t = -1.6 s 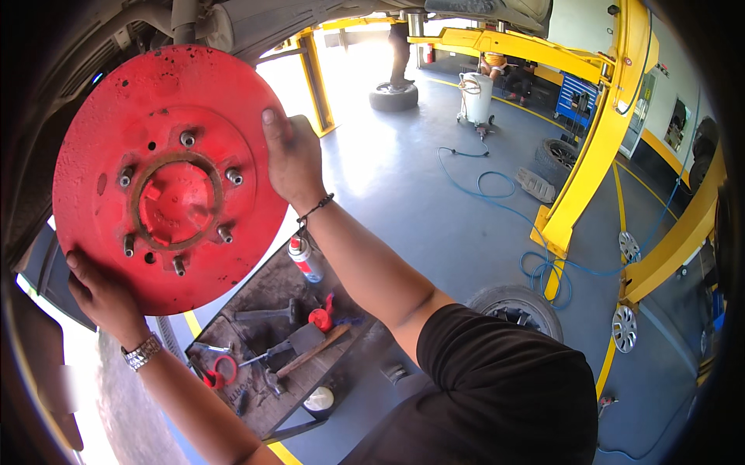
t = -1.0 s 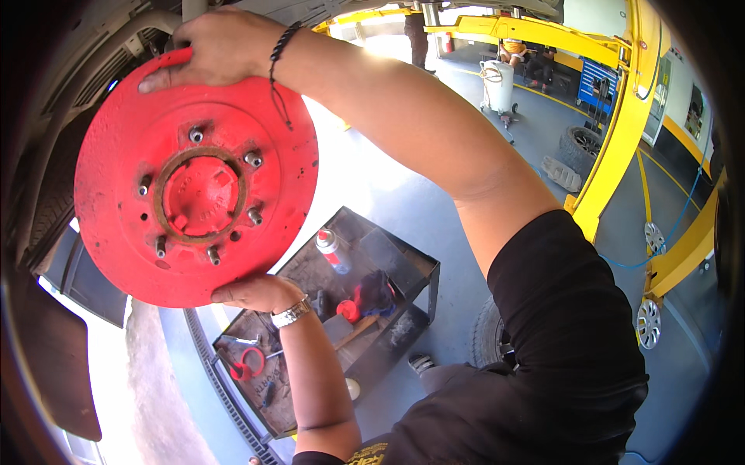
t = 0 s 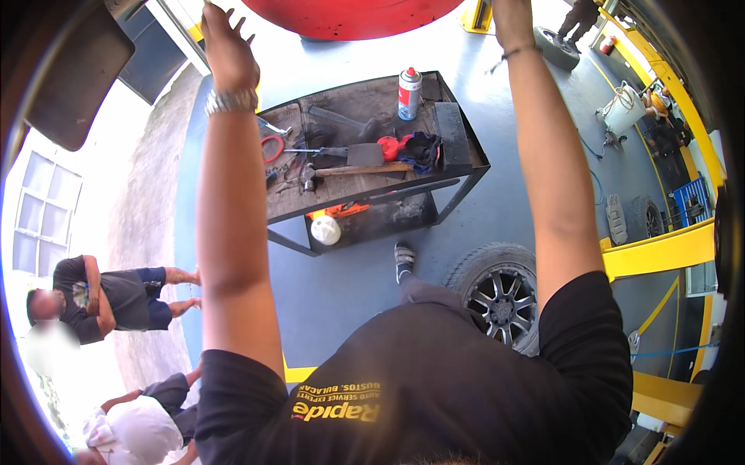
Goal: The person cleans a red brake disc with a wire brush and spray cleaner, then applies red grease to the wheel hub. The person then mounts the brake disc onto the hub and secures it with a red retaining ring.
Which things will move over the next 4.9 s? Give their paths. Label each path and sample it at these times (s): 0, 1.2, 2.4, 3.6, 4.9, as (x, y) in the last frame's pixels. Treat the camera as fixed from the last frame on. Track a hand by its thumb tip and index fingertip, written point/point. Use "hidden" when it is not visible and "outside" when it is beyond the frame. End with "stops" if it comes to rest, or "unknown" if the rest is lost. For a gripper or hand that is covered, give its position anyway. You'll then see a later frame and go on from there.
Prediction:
red retaining ring: (270, 149) (278, 143) (312, 147) (431, 98) (431, 97)
dark sandpaper sheet: (365, 156) (365, 156) (324, 168) (443, 167) (448, 157)
left hand: (221, 24)/(219, 16) (281, 154)/(277, 151) (306, 188)/(305, 177) (420, 193)/(448, 127) (433, 181)/(476, 118)
right hand: outside (447, 207)/(449, 207) (330, 186)/(337, 176) (445, 199)/(439, 179) (459, 239)/(430, 178)

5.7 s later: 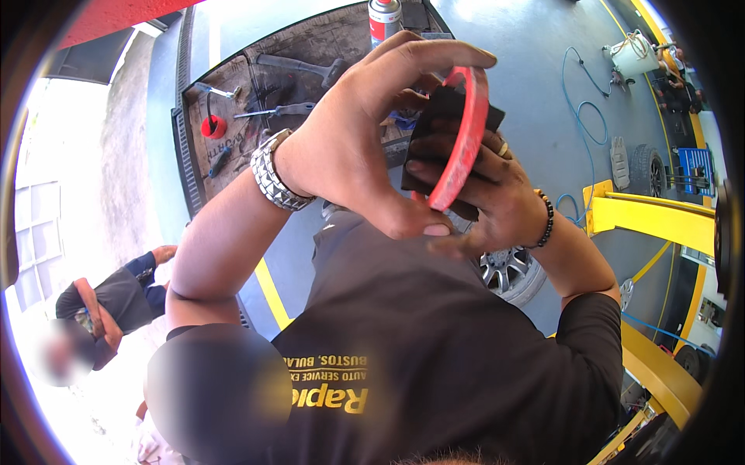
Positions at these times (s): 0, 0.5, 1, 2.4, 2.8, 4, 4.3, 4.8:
red retaining ring: (458, 137) (455, 141) (426, 133) (431, 141) (438, 162) (456, 204) (498, 212) (506, 235)
dark sandpaper sheet: (448, 145) (456, 140) (444, 154) (472, 183) (472, 189) (503, 253) (528, 271) (552, 274)
left hand: (413, 231)/(473, 65) (412, 241)/(465, 60) (411, 217)/(447, 58) (416, 235)/(454, 62) (414, 220)/(470, 99) (449, 257)/(472, 127) (476, 273)/(524, 151) (467, 263)/(547, 202)
right hand: (436, 249)/(421, 184) (439, 236)/(412, 182) (439, 225)/(407, 180) (453, 276)/(428, 211) (465, 221)/(437, 191) (483, 333)/(473, 249) (525, 341)/(502, 229) (595, 276)/(529, 247)

